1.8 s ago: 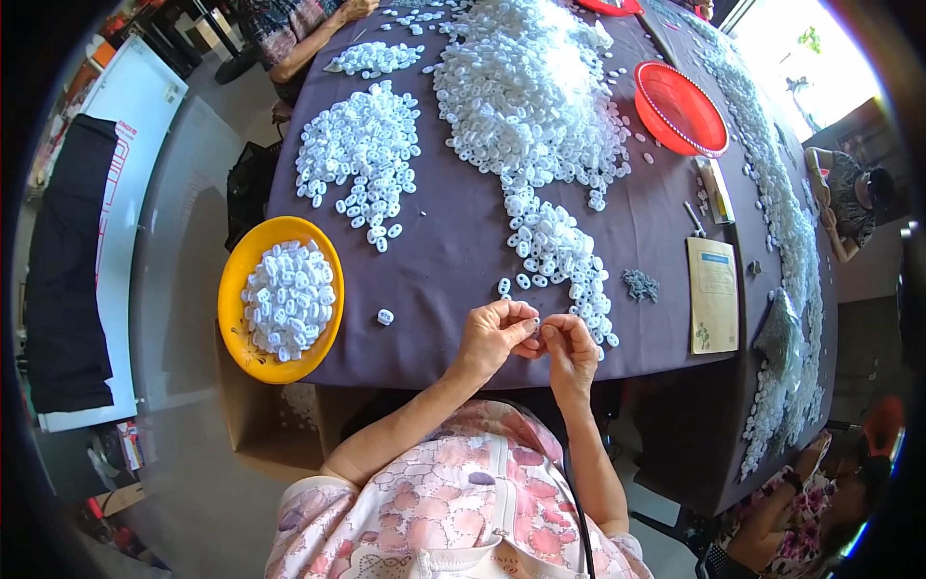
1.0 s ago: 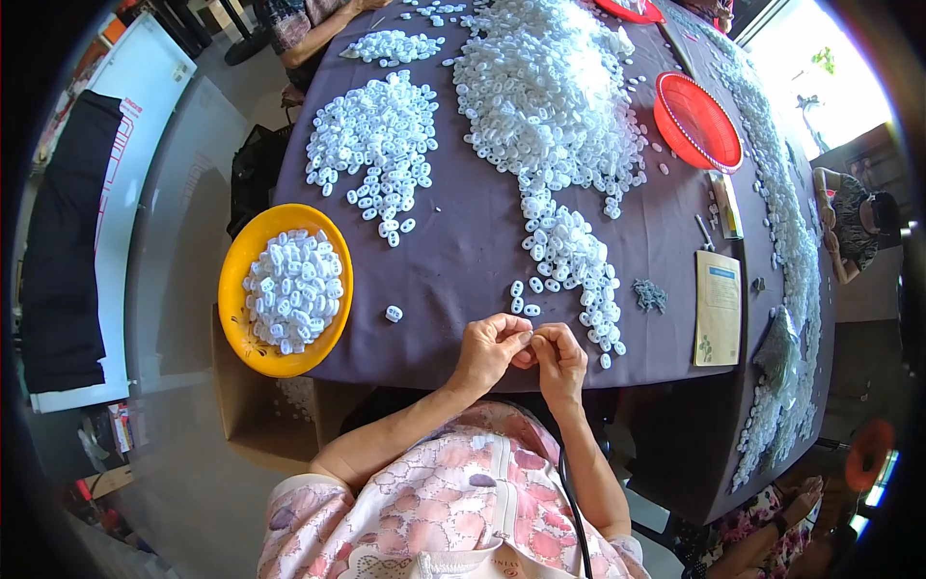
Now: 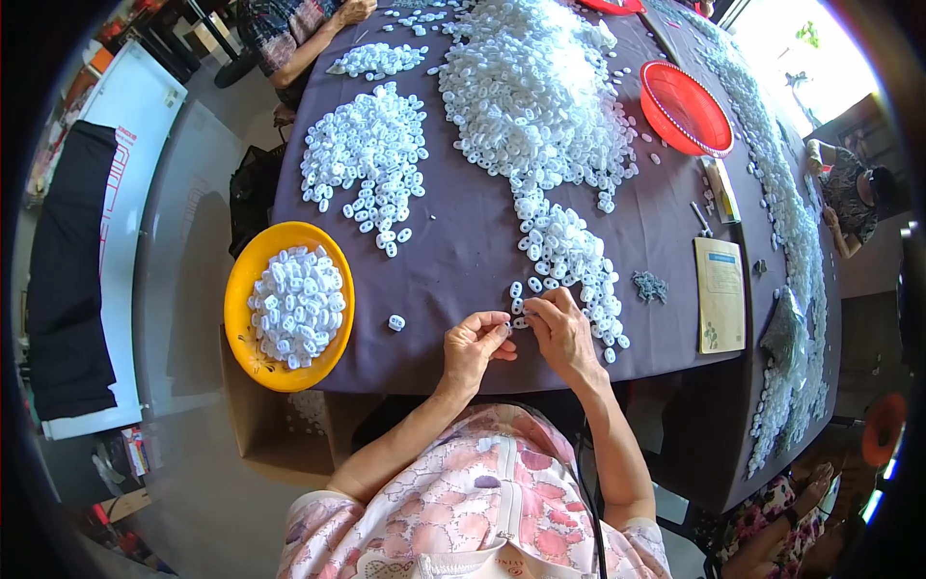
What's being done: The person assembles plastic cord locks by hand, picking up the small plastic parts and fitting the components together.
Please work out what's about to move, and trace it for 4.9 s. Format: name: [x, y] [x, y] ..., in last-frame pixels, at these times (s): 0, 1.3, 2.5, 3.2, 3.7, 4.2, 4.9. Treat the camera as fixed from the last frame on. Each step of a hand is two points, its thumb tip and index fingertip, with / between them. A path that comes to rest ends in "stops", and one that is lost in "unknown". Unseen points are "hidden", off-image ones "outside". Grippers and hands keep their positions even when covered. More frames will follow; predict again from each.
small white plastic cord lock plunger: [508, 329] [530, 329] [532, 329] [528, 317] hidden hidden hidden
white oval two-hole cord lock shell: [528, 310] [554, 324] [540, 326] [537, 319] [540, 328] [538, 329] [533, 335]
left hand: [505, 325]/[509, 316] [527, 324]/[526, 317] [533, 326]/[533, 324] [525, 315]/[522, 310] [533, 317]/[531, 313] [530, 319]/[531, 317] [526, 324]/[527, 326]
right hand: [534, 315]/[533, 304] [555, 328]/[559, 325] [548, 328]/[547, 321] [536, 328]/[542, 316] [539, 335]/[544, 315] [531, 333]/[539, 312] [520, 343]/[533, 324]

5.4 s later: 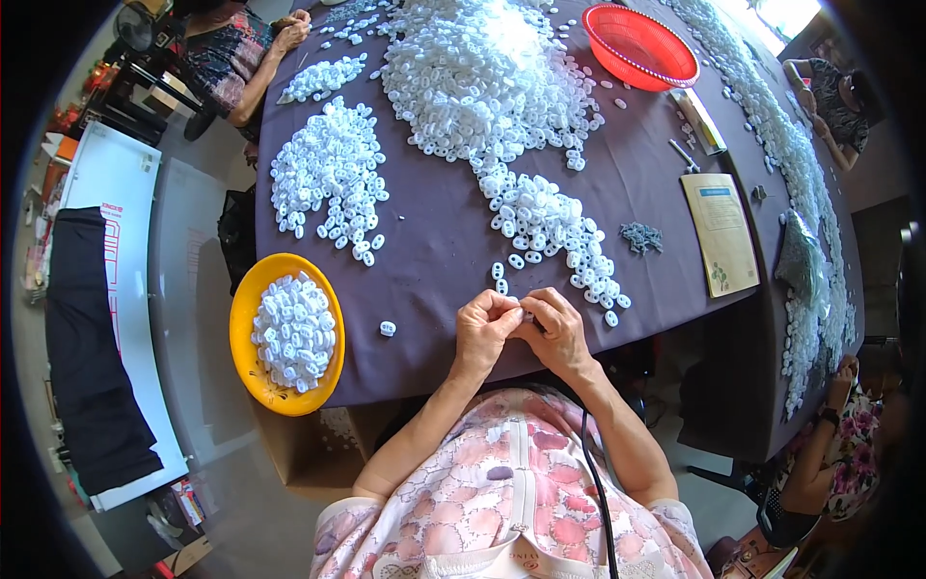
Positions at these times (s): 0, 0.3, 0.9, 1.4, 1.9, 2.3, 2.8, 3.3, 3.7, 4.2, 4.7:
right hand: [516, 325]/[524, 303] [516, 326]/[524, 304] [515, 326]/[521, 303] [520, 326]/[522, 304] [521, 327]/[524, 308] [521, 328]/[525, 311] [524, 327]/[525, 304] [532, 324]/[527, 303] stops

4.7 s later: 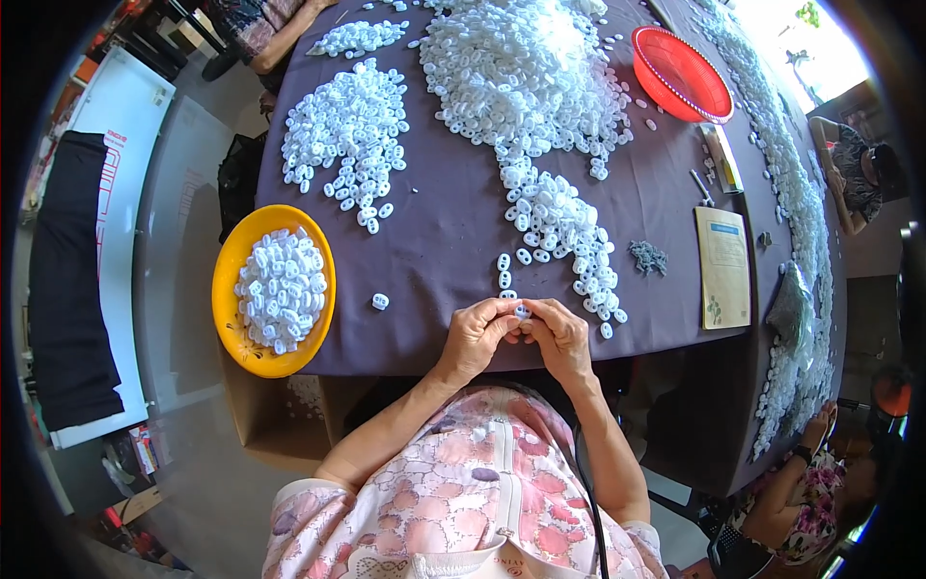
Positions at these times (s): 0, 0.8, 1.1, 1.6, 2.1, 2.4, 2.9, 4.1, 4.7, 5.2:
white oval two-hole cord lock shell: [521, 311] [523, 309] [523, 308] [531, 321] hidden hidden hidden hidden [531, 330] [526, 328]
left hand: [516, 317]/[521, 303] [516, 318]/[520, 305] [514, 315]/[520, 301] [518, 322]/[524, 316] [524, 322]/[521, 323] [530, 319]/[526, 318] [535, 322]/[529, 325] [530, 323]/[526, 327] [523, 318]/[524, 330] [518, 322]/[523, 329]
right hand: [531, 319]/[523, 301] [531, 320]/[525, 301] [529, 317]/[524, 297] [535, 328]/[535, 320] [530, 332]/[534, 319] [535, 329]/[537, 320] [534, 329]/[538, 325] [537, 331]/[537, 320] [541, 327]/[529, 318] [532, 328]/[525, 320]

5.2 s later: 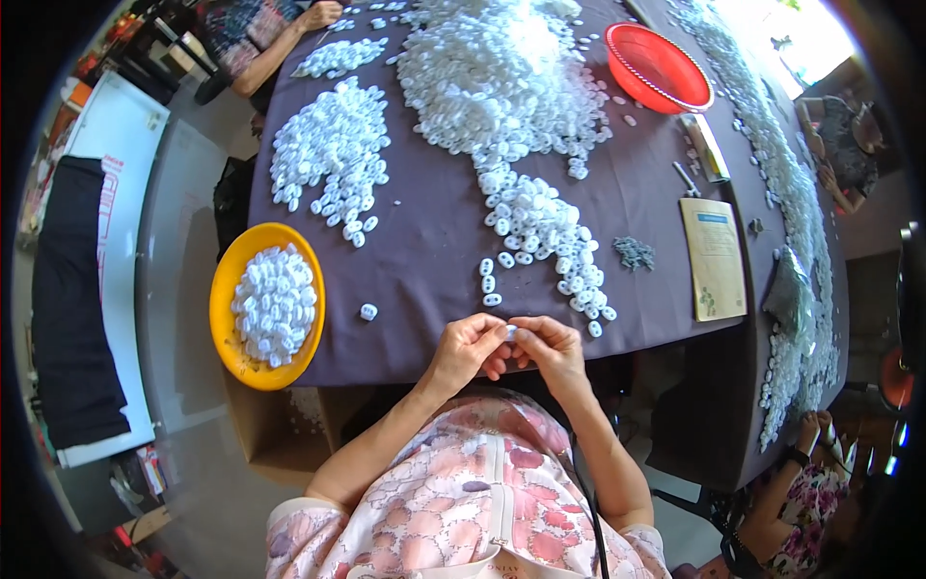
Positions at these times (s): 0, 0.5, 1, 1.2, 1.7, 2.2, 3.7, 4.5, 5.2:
white oval two-hole cord lock shell: [511, 331] [400, 318] stops
left hand: [503, 326]/[510, 333] [396, 314]/[398, 321] [445, 318]/[447, 322] [540, 325]/[546, 333] [545, 381]/[541, 379] [530, 373]/[527, 388] [529, 387]/[529, 401] stops
right hand: [517, 331]/[510, 324] [630, 295]/[630, 290] [612, 283]/[610, 275] [554, 319]/[554, 299] [524, 361]/[516, 339] [515, 371]/[509, 352] [516, 380]/[511, 349] stops

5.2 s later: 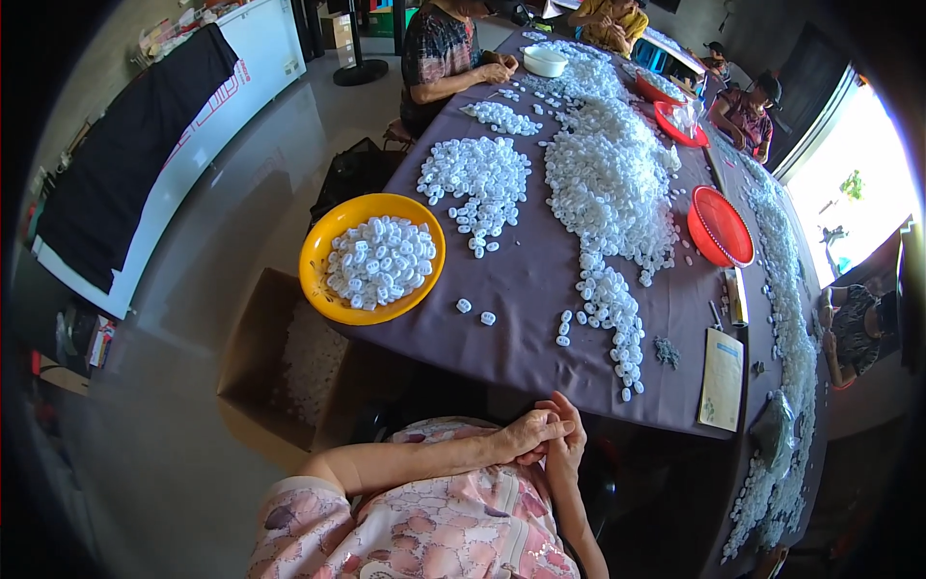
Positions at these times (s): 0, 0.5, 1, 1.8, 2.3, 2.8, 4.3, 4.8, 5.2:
left hand: [570, 419]/[559, 433] [570, 422]/[560, 431] [563, 419]/[555, 428] [569, 417]/[566, 427] [572, 429]/[562, 430] [565, 416]/[567, 429] [561, 409]/[559, 423] [577, 431]/[564, 420] [575, 406]/[565, 412]
right hand: [551, 416]/[553, 394] [559, 415]/[555, 396] [554, 413]/[548, 400] [564, 411]/[562, 395] [557, 412]/[553, 399] [558, 415]/[557, 399] [549, 415]/[551, 391] [561, 407]/[556, 392] [563, 399]/[561, 380]

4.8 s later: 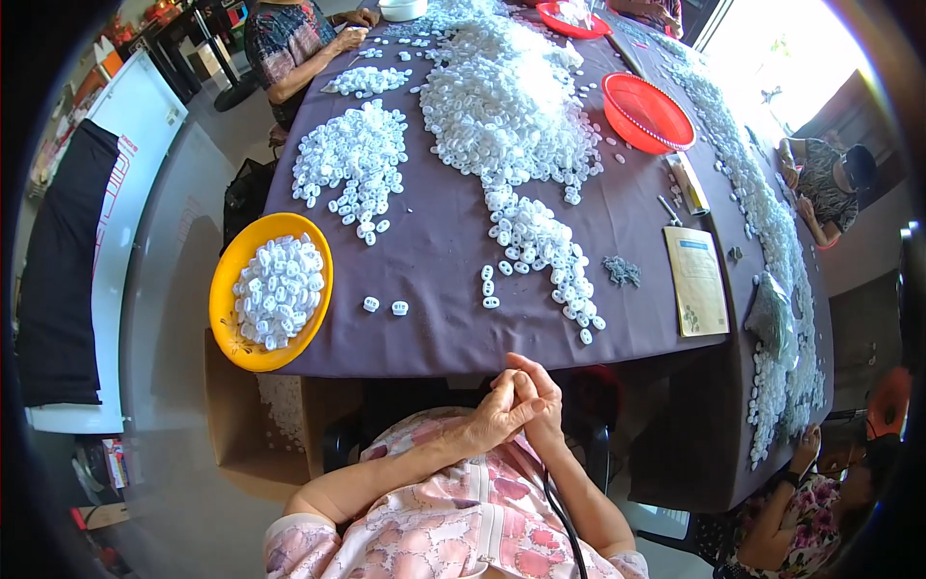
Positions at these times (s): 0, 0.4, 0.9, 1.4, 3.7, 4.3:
left hand: [539, 399]/[525, 385] [530, 368]/[525, 375] [532, 374]/[534, 376] [521, 374]/[528, 352] unknown
right hand: [515, 375]/[506, 358] [513, 366]/[506, 344] [516, 359]/[510, 339] [583, 325]/[583, 316] [625, 288]/[625, 287] [633, 292]/[632, 292]

